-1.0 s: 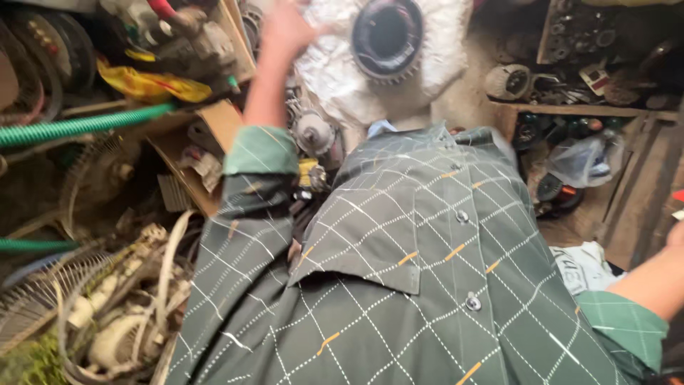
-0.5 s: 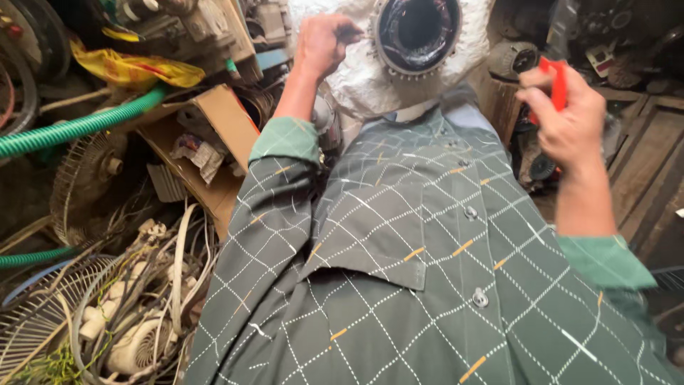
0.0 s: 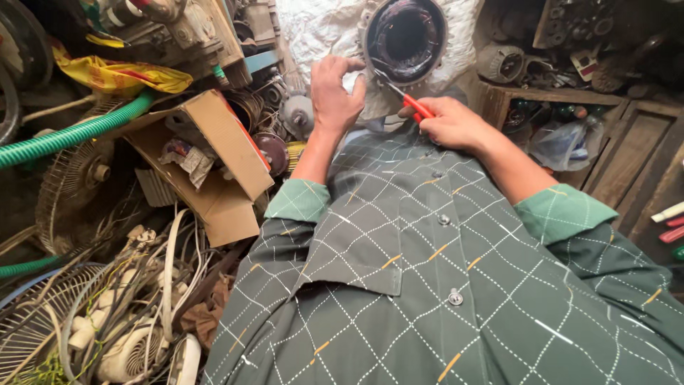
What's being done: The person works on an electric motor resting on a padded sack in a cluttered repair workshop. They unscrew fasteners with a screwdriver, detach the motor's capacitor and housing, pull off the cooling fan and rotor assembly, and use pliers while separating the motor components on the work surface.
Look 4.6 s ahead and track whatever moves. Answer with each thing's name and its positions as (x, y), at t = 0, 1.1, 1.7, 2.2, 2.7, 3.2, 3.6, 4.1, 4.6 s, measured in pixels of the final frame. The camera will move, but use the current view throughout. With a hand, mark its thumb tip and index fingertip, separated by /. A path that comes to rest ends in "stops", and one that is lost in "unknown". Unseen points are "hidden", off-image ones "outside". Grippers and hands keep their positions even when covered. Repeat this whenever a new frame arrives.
red-handled pliers: (407, 99) (415, 72) (397, 76) (413, 53) outside outside outside stops
left hand: (362, 77)/(361, 66) (365, 73)/(363, 64) (379, 34)/(375, 14) (365, 17)/(357, 14) (349, 47)/(341, 25) (349, 50)/(334, 8) (362, 43)/outside (358, 31)/outside (354, 47)/(328, 7)
right hand: (426, 127)/(407, 114) (416, 103)/(411, 75) (399, 102)/(401, 83) (406, 81)/(407, 67) (642, 74)/(683, 62) outside (425, 33)/(432, 10) (357, 28)/(359, 23) (386, 51)/(387, 43)

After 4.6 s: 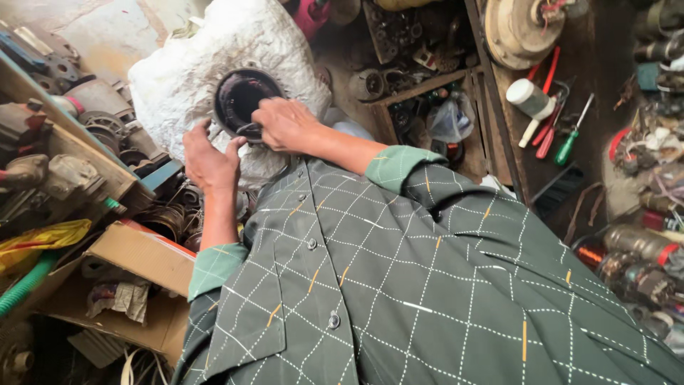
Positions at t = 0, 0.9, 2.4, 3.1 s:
left hand: (243, 140)/(207, 122) (279, 133)/(272, 123) (295, 125)/(290, 121) (290, 125)/(282, 121)
right hand: (268, 133)/(266, 127) (308, 135)/(316, 132) (308, 117)/(323, 116) (306, 113)/(317, 121)

